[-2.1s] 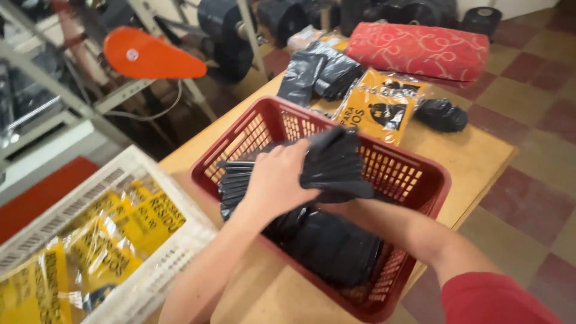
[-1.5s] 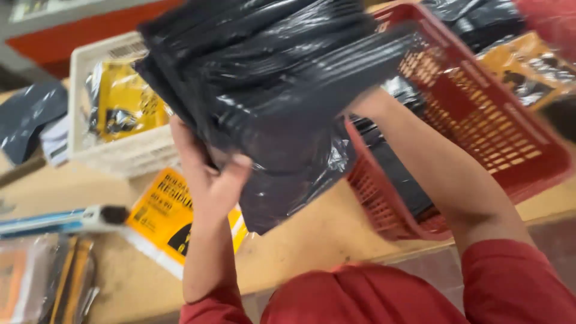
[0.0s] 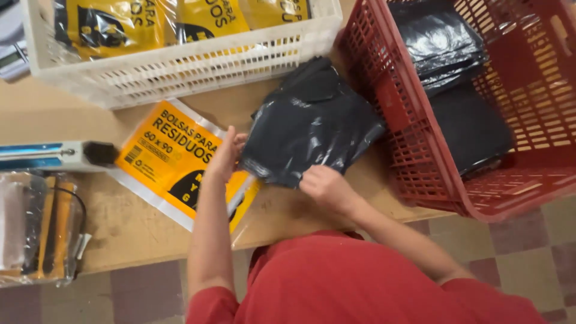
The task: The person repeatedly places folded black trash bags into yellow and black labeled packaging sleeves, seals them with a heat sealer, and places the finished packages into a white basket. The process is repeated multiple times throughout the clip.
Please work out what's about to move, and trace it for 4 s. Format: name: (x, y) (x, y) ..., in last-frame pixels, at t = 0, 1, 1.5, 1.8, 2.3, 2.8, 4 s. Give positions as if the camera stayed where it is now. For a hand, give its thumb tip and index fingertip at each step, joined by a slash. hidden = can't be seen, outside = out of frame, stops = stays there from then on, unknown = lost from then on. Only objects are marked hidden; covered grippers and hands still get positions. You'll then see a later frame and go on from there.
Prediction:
folded black trash bag: (301, 140) (250, 191) (287, 175) (290, 188) (284, 208) (278, 217) (273, 214)
left hand: (235, 129)/(251, 135) (232, 234)/(230, 224) (223, 198)/(214, 197) (215, 192)/(215, 199) (220, 192)/(219, 192) stops
right hand: (303, 183)/(306, 185) (267, 178)/(273, 180) (313, 175)/(309, 161) (316, 187)/(313, 179) (294, 204)/(307, 202) (292, 214)/(295, 209) (286, 213)/(288, 210)

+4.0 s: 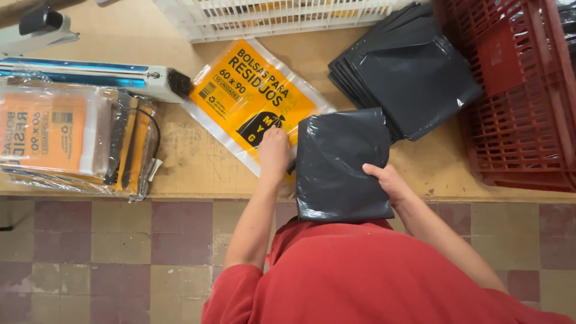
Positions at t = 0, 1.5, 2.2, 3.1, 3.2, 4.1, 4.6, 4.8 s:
folded black trash bag: (344, 166) (300, 169) (285, 175) hidden hidden hidden hidden hidden
folded black trash bag: hidden hidden hidden hidden hidden (402, 99) (405, 108) (406, 116)
yellow printed packaging sleeve: (252, 103) (246, 98) (283, 143) outside outside outside stops
left hand: (284, 138)/(283, 137) (259, 147)/(255, 142) (270, 189)/(262, 179) outside outside (362, 70)/(350, 78) (365, 76)/(362, 68) (373, 97)/(375, 88)
right hand: (359, 166)/(359, 165) (307, 102)/(309, 106) (324, 159)/(332, 165) (373, 124)/(381, 99) (378, 117)/(384, 98) (370, 99)/(369, 67) (373, 103)/(380, 65) (406, 84)/(427, 51)

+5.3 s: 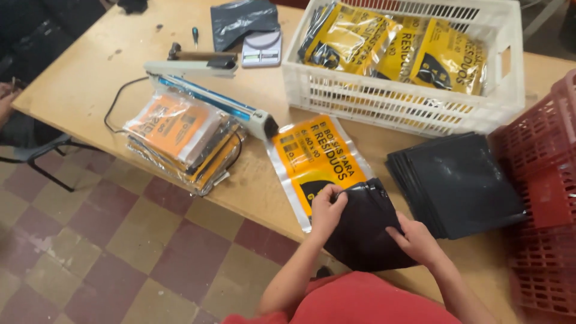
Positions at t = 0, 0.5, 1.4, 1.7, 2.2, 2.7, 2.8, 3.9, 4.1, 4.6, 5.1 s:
folded black trash bag: (367, 227) (398, 235) (373, 246) (380, 248) (353, 243) (347, 235) (343, 235) (341, 238) hidden hidden hidden
yellow printed packaging sleeve: (317, 167) (319, 168) (319, 166) (319, 166) (328, 167) (320, 164) (319, 168) (345, 212) (366, 206) (403, 34) (396, 47)
left hand: (344, 195)/(344, 194) (325, 214)/(323, 201) (338, 207)/(328, 197) (333, 200)/(334, 202) (341, 199)/(342, 194) (311, 210)/(305, 200) (302, 217)/(295, 206) (324, 243)/(314, 222) (320, 217)/(338, 196) (399, 32)/(408, 22) (397, 200)/(393, 197)
right hand: (386, 228)/(390, 221) (428, 232)/(425, 224) (399, 245)/(396, 238) (409, 249)/(407, 243) (370, 228)/(368, 217) (372, 189)/(373, 189) (374, 191)/(374, 191) (382, 232)/(372, 235) (403, 221)/(404, 234) (420, 212)/(428, 196) (436, 203)/(436, 192)

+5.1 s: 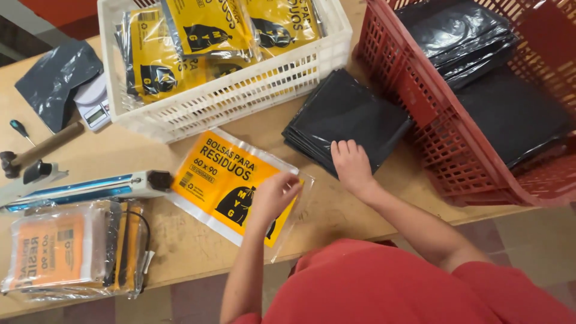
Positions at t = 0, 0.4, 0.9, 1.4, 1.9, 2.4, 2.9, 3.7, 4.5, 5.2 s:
folded black trash bag: (351, 121) (327, 168) (326, 203) (321, 199) (315, 213) (289, 227) (281, 225) (240, 223) hidden hidden
yellow printed packaging sleeve: (229, 184) (229, 184) (229, 184) (224, 186) (223, 182) (221, 182) (219, 182) (259, 213) (114, 17) (144, 93)
left hand: (301, 185)/(298, 182) (274, 175)/(283, 175) (277, 199)/(276, 194) (256, 208)/(253, 209) (251, 202)/(250, 205) (259, 203)/(251, 200) (241, 236)/(227, 239) (294, 265)/(264, 244) (69, 54)/(66, 49) (294, 206)/(297, 201)
right hand: (342, 154)/(335, 144) (335, 214)/(320, 208) (336, 179)/(330, 176) (342, 184)/(336, 177) (333, 197)/(330, 192) (295, 209)/(289, 200) (274, 165)/(278, 166) (297, 226)/(307, 230) (341, 171)/(337, 155) (344, 158)/(337, 151)

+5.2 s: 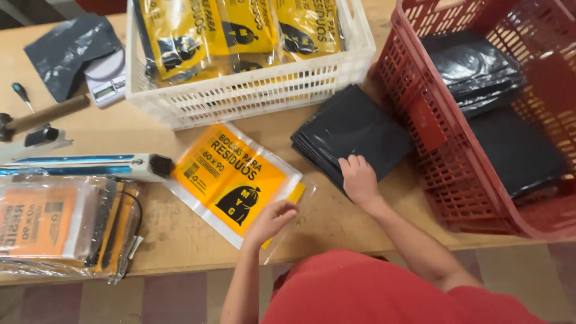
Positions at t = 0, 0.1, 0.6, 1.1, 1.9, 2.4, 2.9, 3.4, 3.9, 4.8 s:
folded black trash bag: (355, 137) (351, 140) (320, 208) (330, 205) (316, 223) (318, 224) (307, 228) (287, 234) (277, 230) (292, 222)
yellow printed packaging sleeve: (232, 180) (232, 180) (232, 180) (227, 183) (229, 178) (231, 178) (228, 179) (230, 177) (226, 174) (301, 206)
left hand: (295, 211)/(298, 206) (286, 199)/(293, 198) (293, 201)/(294, 193) (262, 218)/(254, 213) (255, 201)/(251, 199) (256, 200)/(256, 202) (255, 204)/(254, 206) (262, 201)/(259, 200) (229, 241)/(227, 234) (249, 230)/(256, 215)
right hand: (348, 171)/(342, 163) (345, 180)/(337, 171) (331, 201)/(330, 171) (355, 192)/(349, 184) (339, 213)/(335, 204) (344, 214)/(340, 205) (330, 217)/(325, 209) (294, 198)/(295, 193) (278, 176)/(280, 185) (329, 211)/(323, 216)

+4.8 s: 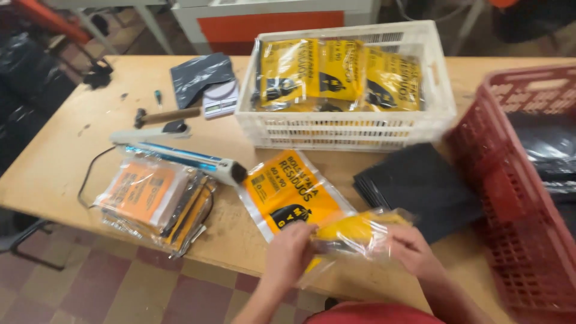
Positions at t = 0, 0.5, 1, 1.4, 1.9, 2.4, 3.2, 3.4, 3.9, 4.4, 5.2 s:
folded black trash bag: hidden hidden hidden (423, 189) (391, 213) (365, 251) (361, 262) (358, 263) (346, 260) (329, 261) (344, 294)
yellow printed packaging sleeve: (356, 236) (346, 46) (336, 90) stops
yellow printed packaging sleeve: (290, 196) (290, 196) (290, 196) (290, 196) (290, 196) (290, 196) (291, 197) (293, 196) (293, 193) (291, 196) (329, 244)
left hand: (305, 241)/(315, 230) (339, 66)/(337, 70) (362, 224)/(363, 219) (347, 252)/(349, 249) (327, 220)/(338, 224) (338, 227)/(342, 221) (305, 225)/(306, 226) (305, 226)/(305, 227) (299, 218)/(300, 219) (305, 226)/(305, 224) (309, 312)/(310, 310)
right hand: (384, 244)/(377, 249) (396, 233)/(401, 216) (402, 225)/(403, 210) (408, 212)/(406, 198) (376, 250)/(367, 246) (384, 239)/(382, 233) (389, 256)/(388, 245) (386, 255)/(385, 245) (373, 253)/(370, 246) (341, 227)/(344, 223) (381, 281)/(384, 289)

